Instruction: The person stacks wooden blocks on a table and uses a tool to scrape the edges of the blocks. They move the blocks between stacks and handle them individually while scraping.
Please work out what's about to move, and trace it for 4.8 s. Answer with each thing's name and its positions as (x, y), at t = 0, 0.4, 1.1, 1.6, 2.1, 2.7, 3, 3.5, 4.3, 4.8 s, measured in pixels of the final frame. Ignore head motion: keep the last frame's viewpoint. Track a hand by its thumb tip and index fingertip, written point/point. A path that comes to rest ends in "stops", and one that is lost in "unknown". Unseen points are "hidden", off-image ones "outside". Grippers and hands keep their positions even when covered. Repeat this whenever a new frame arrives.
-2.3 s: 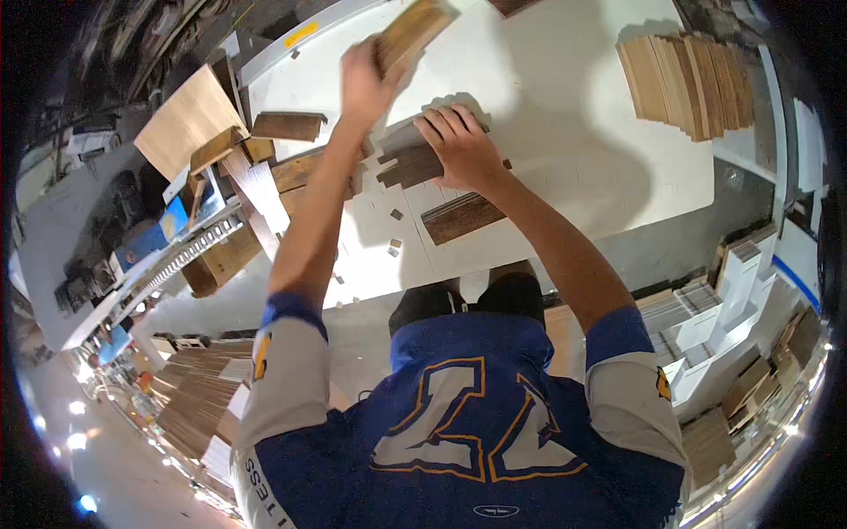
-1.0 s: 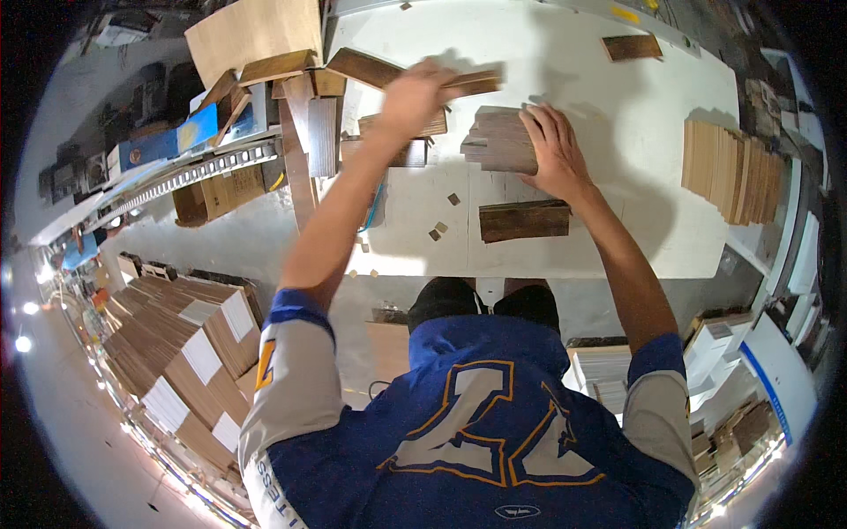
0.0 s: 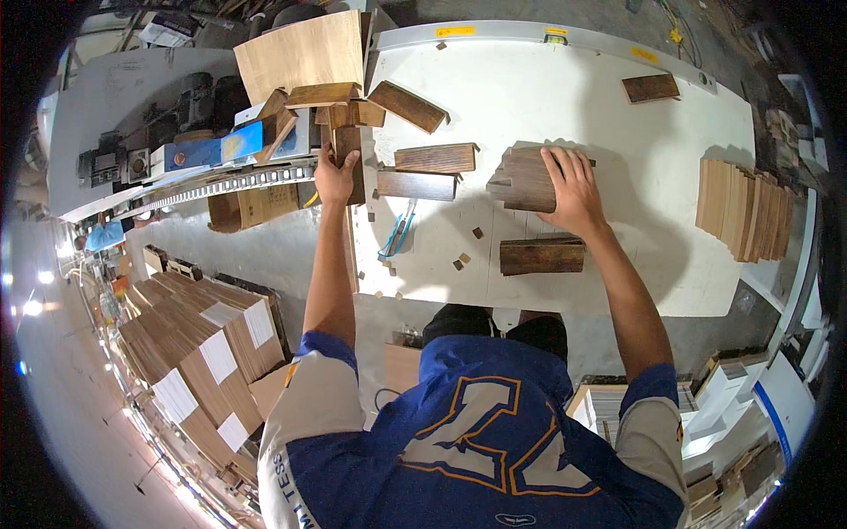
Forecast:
stack of brown wooden blocks: (533, 179) (533, 179) (533, 179) (533, 179) (533, 179) (533, 179) (533, 179) (577, 153) (583, 159) (601, 155)
dark brown wooden block: (348, 161) (406, 166) (415, 189) (412, 200) stops
golden brown wooden block: (347, 115) (427, 124) (460, 185) stops
golden brown wooden block: (322, 95) (322, 95) (322, 95) (335, 98) (442, 177) (451, 166) stops
golden brown wooden block: hidden (359, 113) (359, 113) (359, 113) (362, 117) (344, 124) (364, 111) (445, 149) stops
left hand: (359, 152)/(330, 145) (397, 151)/(391, 143) (421, 208)/(426, 172) (336, 123)/(342, 90) (379, 145)/(367, 106) (339, 155)/(324, 131) (345, 129)/(359, 99) (425, 175)/(411, 130) (542, 193)/(521, 175) (586, 162)/(577, 163)

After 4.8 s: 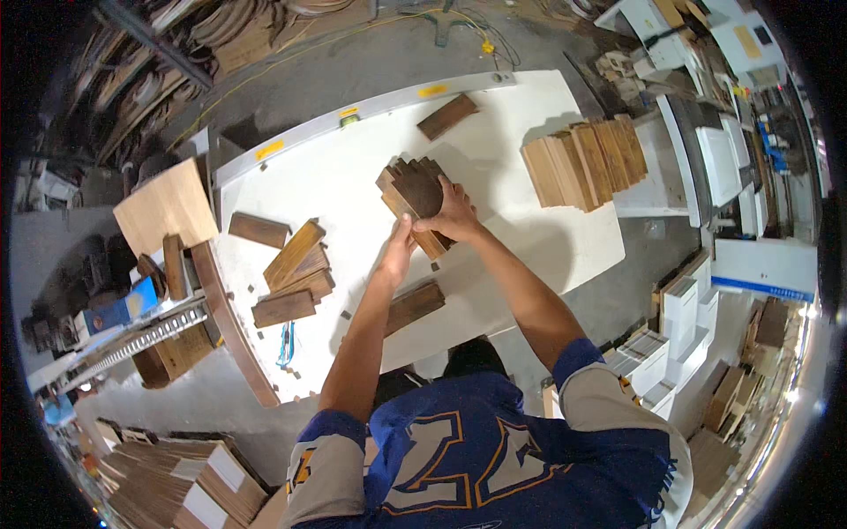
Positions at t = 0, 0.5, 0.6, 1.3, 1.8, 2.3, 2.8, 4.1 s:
stack of brown wooden blocks: (416, 201) (502, 185) (512, 183) (519, 169) (523, 173) (529, 178) (525, 185) (512, 199)
left hand: (408, 213)/(411, 216) (506, 182)/(480, 183) (516, 175)/(486, 181) (483, 113)/(487, 134) (498, 158)/(497, 161) (528, 128)/(499, 133) (514, 117)/(497, 142) (234, 263)/(216, 260)
right hand: (417, 230)/(443, 178) (518, 205)/(505, 198) (532, 225)/(526, 222) (516, 194)/(509, 214) (523, 214)/(520, 217) (539, 204)/(515, 199) (535, 215)/(521, 222) unknown

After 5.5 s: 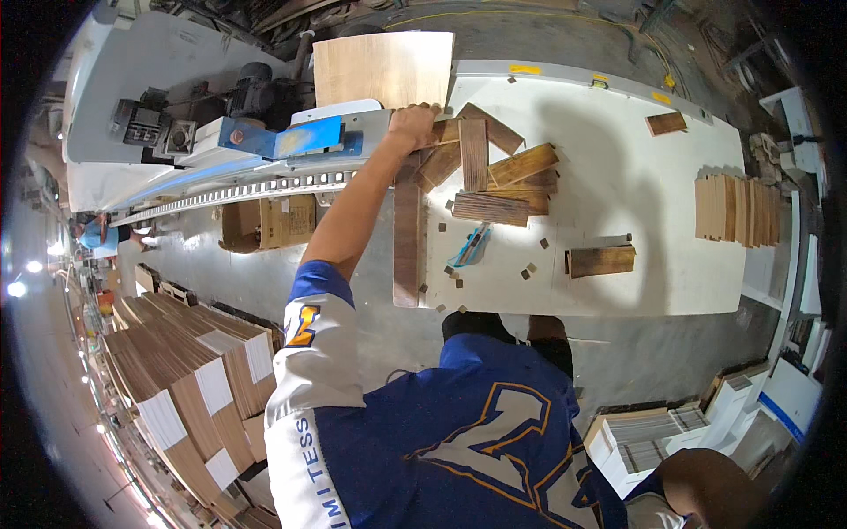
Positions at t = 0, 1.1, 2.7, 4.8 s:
blue utility knife: (468, 246) (468, 246) (458, 252) (512, 303)
brown wooden block: (601, 262) (601, 262) (627, 279) (553, 305)
brown wooden block: (474, 155) (509, 171) (489, 185) (489, 185)
left hand: (436, 139)/(437, 111) (488, 171)/(484, 146) (453, 263)/(454, 237) (543, 296)/(535, 273)
right hand: (627, 315)/(662, 249) (607, 352)/(647, 274) (638, 269)/(639, 258) unknown

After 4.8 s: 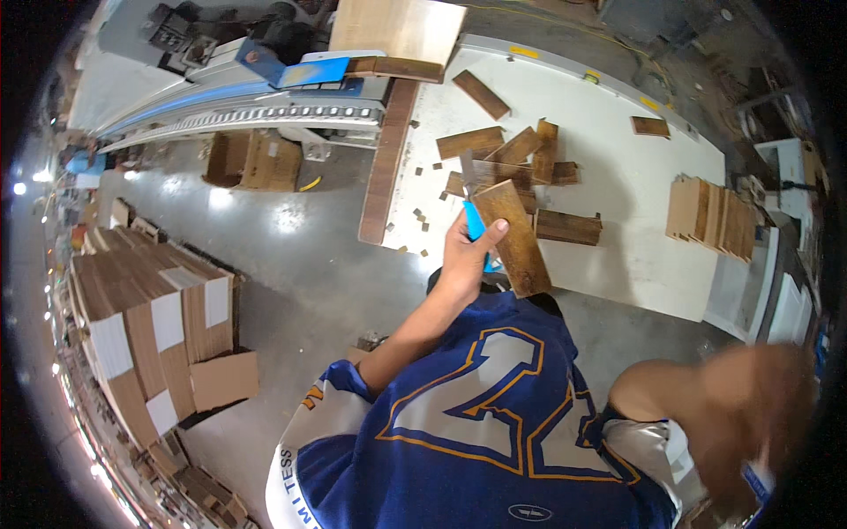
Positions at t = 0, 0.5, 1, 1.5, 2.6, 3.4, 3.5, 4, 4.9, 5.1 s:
blue utility knife: (474, 218) (403, 194) (389, 211) (519, 228) (601, 205) (625, 242) (635, 248) (646, 247) (670, 236) (660, 238)
brown wooden block: (513, 238) (514, 228) (524, 231) (552, 242) (617, 260) (643, 253) stops
brown wooden block: (569, 227) (569, 227) (569, 227) (569, 227) (569, 227) (591, 228) (597, 232) (606, 238) (625, 239) (624, 241)
left hand: (505, 222)/(500, 203) (429, 204)/(434, 191) (460, 252)/(467, 221) (500, 258)/(504, 234) (574, 199)/(567, 180) (590, 249)/(574, 221) (599, 251)/(583, 225) (602, 259)/(586, 228) (619, 243)/(611, 219) (609, 248)/(599, 226)

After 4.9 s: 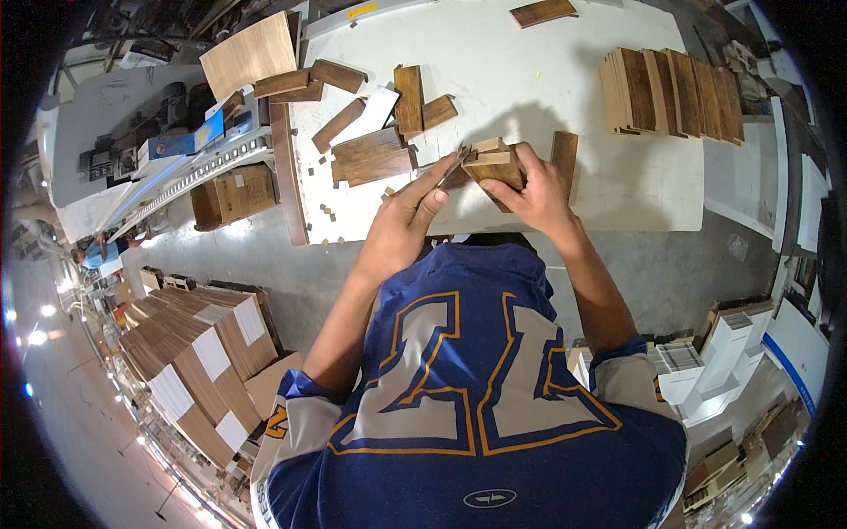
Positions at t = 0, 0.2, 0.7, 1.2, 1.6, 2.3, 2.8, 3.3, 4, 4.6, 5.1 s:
blue utility knife: (447, 175) (447, 179) (413, 167) (450, 195) (388, 181) (454, 174) (473, 171) (477, 172) (485, 174) (450, 149) (456, 177)
brown wooden block: (494, 169) (492, 173) (487, 187) (496, 181) (498, 202) (555, 160) (566, 148) (566, 148) (566, 148) (566, 148) hidden
brown wooden block: hidden hidden (454, 174) (454, 174) (454, 174) (494, 169) (547, 173) (539, 166) (547, 178) (556, 195) (569, 149)
left hand: (446, 190)/(448, 158) (445, 197)/(446, 169) (419, 190)/(412, 166) (449, 214)/(447, 184) (397, 182)/(391, 177) (464, 190)/(446, 159) (490, 174)/(480, 149) (478, 186)/(476, 163) (483, 189)/(480, 155) (470, 157)/(448, 135) (466, 193)/(447, 165)
right hand: (481, 182)/(504, 160) (479, 187)/(506, 167) (470, 191)/(499, 176) (474, 198)/(515, 168) (489, 211)/(511, 181) (566, 144)/(594, 144) (502, 160)/(499, 156) (498, 176)/(509, 169) (505, 170)/(507, 160) (524, 177)/(548, 170) (539, 141)/(580, 139)

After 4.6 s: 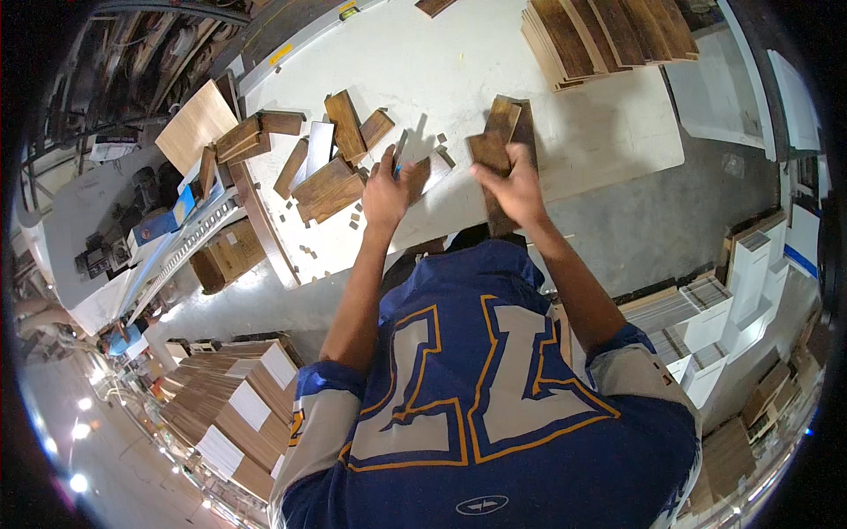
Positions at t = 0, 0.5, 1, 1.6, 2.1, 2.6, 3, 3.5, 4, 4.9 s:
blue utility knife: (396, 161) (414, 185) (396, 195) (403, 180) (402, 167) (366, 188) (426, 185) (406, 179) (410, 184) (413, 188)
brown wooden block: (494, 180) (508, 124) (506, 126) (518, 137) (518, 137) (518, 137) (518, 137) hidden hidden hidden
brown wooden block: (426, 173) (430, 169) (410, 178) (420, 166) (438, 146) (431, 192) (448, 174) (513, 143) (520, 138) (520, 138)
brown wooden block: hidden hidden hidden hidden (400, 179) (400, 179) (400, 179) (421, 176) (424, 174) (448, 159)
left hand: (416, 163)/(391, 147) (428, 198)/(403, 175) (420, 201)/(388, 187) (420, 180)/(402, 180) (404, 185)/(399, 163) (375, 190)/(376, 182) (429, 201)/(415, 169) (425, 190)/(398, 161) (436, 185)/(410, 181) (413, 198)/(413, 171)
right hand: (472, 167)/(498, 151) (485, 123)/(526, 108) (487, 132)/(527, 104) (426, 160)/(428, 145) (426, 159)/(451, 144) (430, 201)/(446, 176) (443, 166)/(459, 161) (486, 140)/(524, 115) (442, 171)/(454, 141) (447, 171)/(468, 147)

